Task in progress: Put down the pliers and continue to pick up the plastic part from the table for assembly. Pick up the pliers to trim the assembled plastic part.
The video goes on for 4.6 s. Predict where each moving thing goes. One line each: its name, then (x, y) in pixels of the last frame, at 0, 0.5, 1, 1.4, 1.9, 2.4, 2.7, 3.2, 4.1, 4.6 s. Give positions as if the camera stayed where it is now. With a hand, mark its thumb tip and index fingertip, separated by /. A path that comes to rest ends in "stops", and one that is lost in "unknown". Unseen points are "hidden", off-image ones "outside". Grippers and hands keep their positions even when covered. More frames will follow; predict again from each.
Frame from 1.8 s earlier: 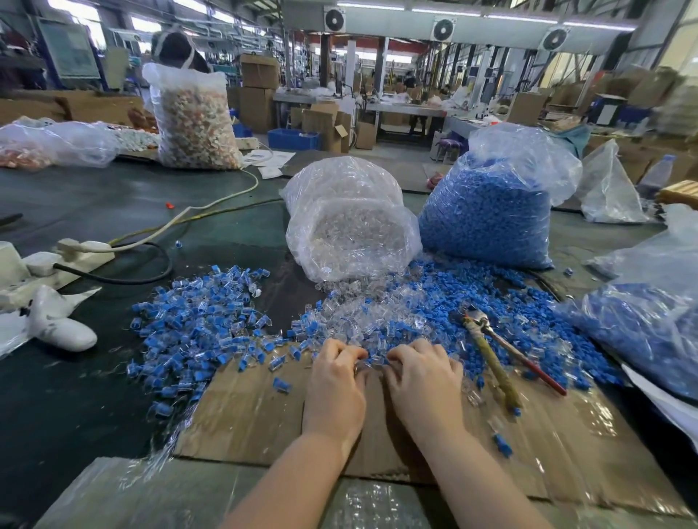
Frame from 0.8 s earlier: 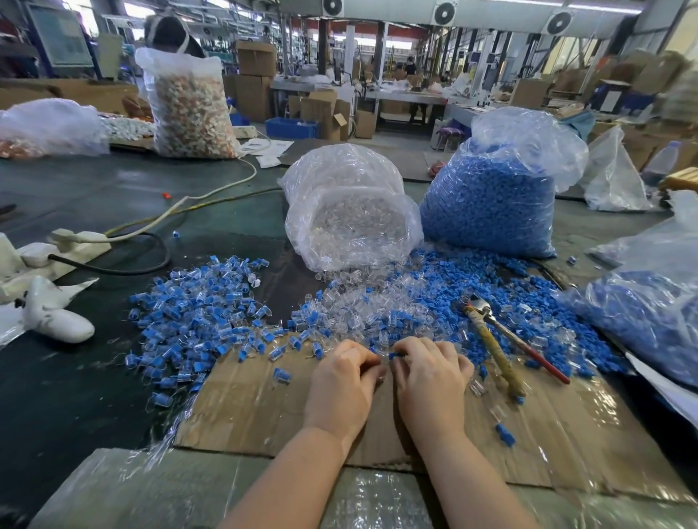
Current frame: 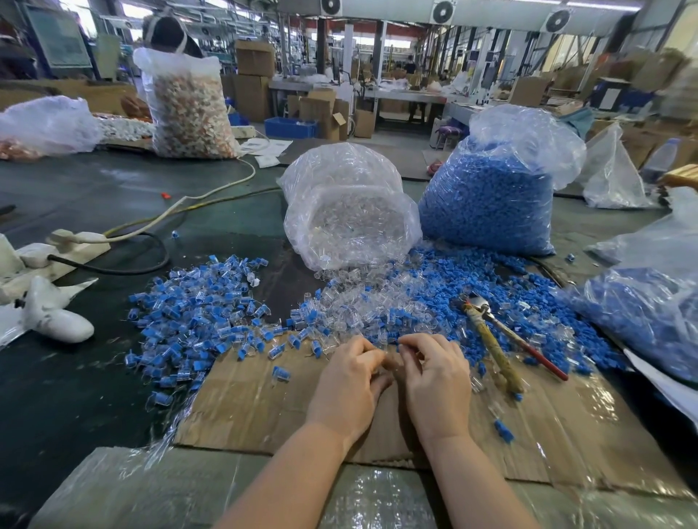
pliers with yellow and red handles: (498, 334) (498, 334) (498, 334) (498, 334) (498, 334) (498, 334) (498, 334) (486, 324) (461, 310) (394, 337)
small blue and clear plastic part: (394, 353) (385, 353) (382, 354) (377, 350) (377, 354) (371, 351) (373, 351) (370, 350) (357, 316) (344, 304)
left hand: (396, 366)/(398, 350) (379, 358)/(382, 356) (380, 362)/(379, 359) (369, 352)/(380, 336) (373, 355)/(382, 350) (368, 353)/(376, 345) (370, 350)/(375, 346) (369, 352)/(373, 346) (353, 318)/(355, 313) (340, 305)/(343, 302)
right hand: (400, 347)/(399, 345) (395, 345)/(398, 350) (392, 349)/(397, 356) (387, 351)/(394, 361) (379, 362)/(388, 370) (375, 360)/(371, 348) (375, 361)/(370, 349) (459, 327)/(486, 313) (468, 335)/(471, 326) (406, 368)/(394, 358)

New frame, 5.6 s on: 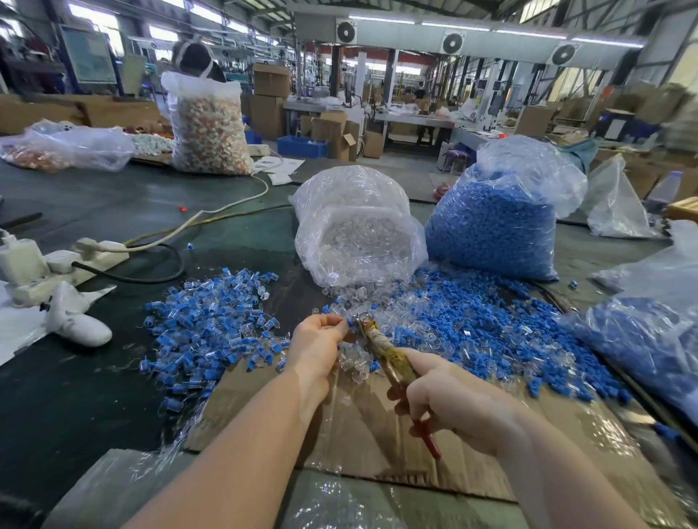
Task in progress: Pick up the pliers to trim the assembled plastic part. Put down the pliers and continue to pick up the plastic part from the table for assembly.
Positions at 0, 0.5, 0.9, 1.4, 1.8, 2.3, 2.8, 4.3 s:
pliers with yellow and red handles: (392, 362) (398, 369) (411, 362) (503, 362) (502, 360) (510, 363) stops
left hand: (344, 321)/(347, 321) (349, 327)/(352, 324) (341, 325)/(344, 323) (244, 325)/(258, 308) (329, 334)/(331, 321) (380, 367)/(384, 355) (383, 371)/(387, 358) (369, 365)/(372, 350)
right hand: (411, 408)/(372, 378) (406, 406)/(381, 383) (405, 409)/(387, 362) (481, 369)/(507, 345) (483, 362)/(507, 345) (444, 356)/(449, 347) (428, 356)/(421, 353) (485, 375)/(483, 371)

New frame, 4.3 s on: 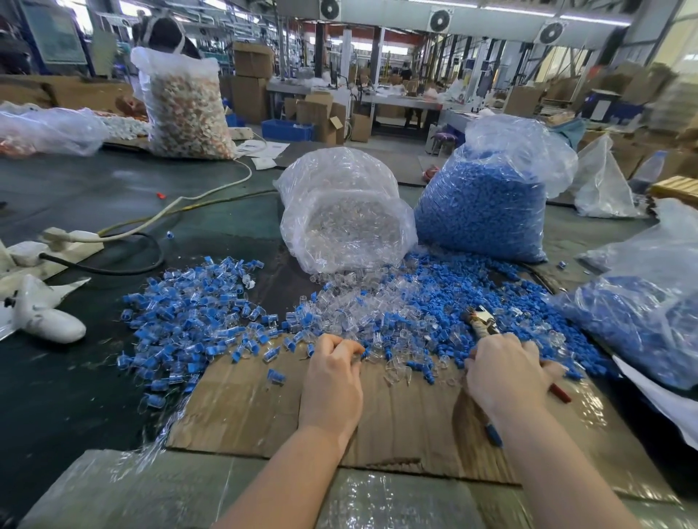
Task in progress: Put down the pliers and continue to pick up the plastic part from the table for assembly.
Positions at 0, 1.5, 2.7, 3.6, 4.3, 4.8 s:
left hand: (359, 353)/(362, 337) (362, 357)/(373, 336) (383, 367)/(385, 339) (377, 364)/(382, 362) (378, 365)/(388, 361) (383, 366)/(386, 361)
right hand: (477, 359)/(475, 355) (428, 342)/(436, 349) (402, 366)/(399, 363) (390, 375)/(396, 382) (380, 380)/(377, 358) (385, 378)/(385, 352)

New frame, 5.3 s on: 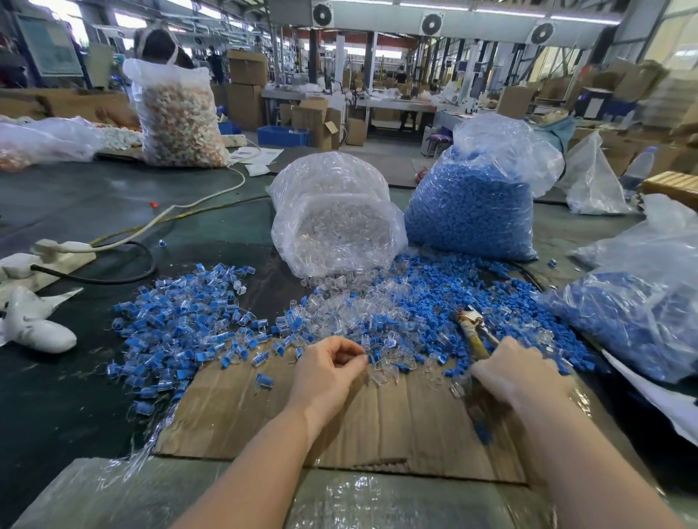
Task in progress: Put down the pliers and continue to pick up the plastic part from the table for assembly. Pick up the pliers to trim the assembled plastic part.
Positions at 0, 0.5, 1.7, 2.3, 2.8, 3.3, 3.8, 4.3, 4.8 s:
pliers with yellow and red handles: (481, 342) (425, 324) (382, 355) (388, 354) (385, 357) (443, 336) (471, 344) (485, 349) (485, 349)
small blue and clear plastic part: (368, 358) (357, 321) (340, 311) (344, 310) (346, 317) (263, 319) hidden hidden hidden
left hand: (367, 358)/(368, 353) (358, 323)/(358, 321) (335, 318)/(336, 316) (340, 318)/(339, 316) (338, 324)/(340, 320) (251, 313)/(258, 308) (298, 328)/(301, 317) (364, 356)/(368, 345) (387, 377)/(385, 365)
right hand: (471, 365)/(501, 356) (427, 360)/(431, 358) (400, 399)/(385, 379) (410, 407)/(389, 385) (404, 397)/(387, 389) (440, 371)/(452, 329) (452, 347)/(487, 337) (412, 358)/(412, 351) (403, 363)/(396, 359)

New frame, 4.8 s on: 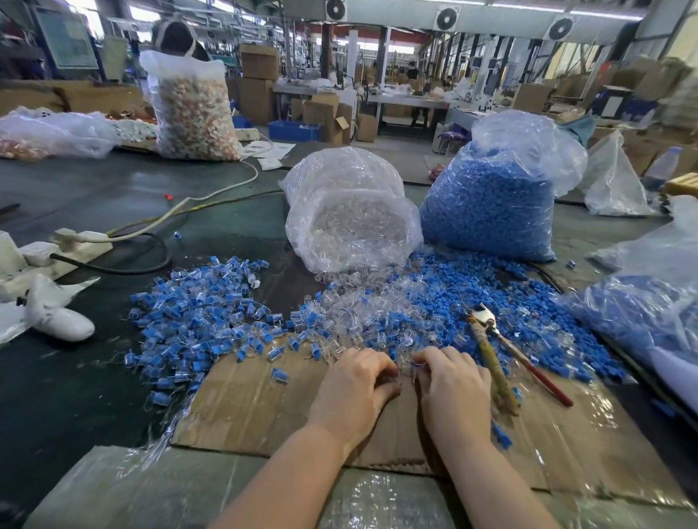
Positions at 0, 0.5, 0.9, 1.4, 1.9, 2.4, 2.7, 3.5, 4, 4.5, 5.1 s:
pliers with yellow and red handles: (506, 350) (506, 350) (506, 350) (506, 350) (506, 350) (506, 350) (506, 350) (506, 350) (491, 343) (442, 333) (414, 366)
small blue and clear plastic part: hidden hidden hidden hidden (391, 365) (394, 371) (394, 371) (390, 372) (390, 370) (376, 340) (370, 326)
left hand: (404, 376)/(402, 363) (395, 372)/(400, 361) (392, 372)/(395, 365) (390, 369)/(396, 359) (387, 366)/(391, 357) (391, 375)/(396, 369) (392, 373)/(397, 368) (389, 369)/(392, 367) (389, 369)/(392, 367) (373, 339)/(376, 335) (367, 326)/(369, 325)
right hand: (420, 362)/(413, 358) (424, 385)/(413, 372) (425, 370)/(416, 367) (422, 375)/(417, 364) (418, 371)/(407, 358) (396, 380)/(401, 379) (393, 380)/(396, 375) (430, 352)/(439, 336) (476, 363)/(510, 352) (443, 355)/(451, 362) (423, 410)/(411, 397)

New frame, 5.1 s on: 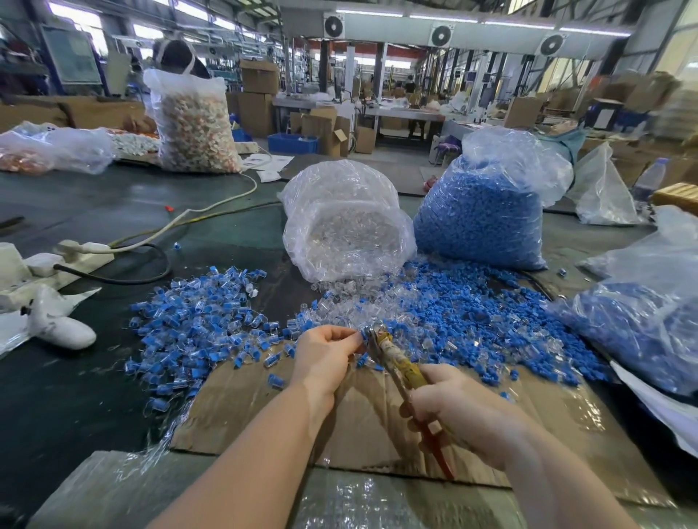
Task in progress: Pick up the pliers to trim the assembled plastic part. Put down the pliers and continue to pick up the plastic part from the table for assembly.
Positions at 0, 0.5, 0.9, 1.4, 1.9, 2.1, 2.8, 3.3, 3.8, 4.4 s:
pliers with yellow and red handles: (404, 370) (407, 372) (408, 374) (409, 377) (448, 350) (469, 349) (487, 357) (488, 354) (502, 367) (502, 367)
small blue and clear plastic part: (363, 333) (365, 331) (367, 335) (369, 341) (366, 357) (373, 364) (378, 366) (379, 365) (376, 366) hidden
left hand: (360, 333)/(362, 332) (360, 332)/(362, 330) (365, 336)/(367, 334) (364, 338)/(368, 336) (363, 353)/(367, 352) (368, 363)/(374, 364) (373, 364)/(380, 356) (375, 366)/(380, 355) (366, 361)/(372, 359) (250, 332)/(254, 327)
right hand: (414, 413)/(403, 400) (428, 425)/(415, 404) (429, 427)/(397, 405) (419, 407)/(401, 391) (443, 385)/(444, 341) (460, 377)/(479, 333) (464, 356)/(501, 349) (466, 352)/(494, 341) (409, 382)/(411, 359) (412, 388)/(410, 379)

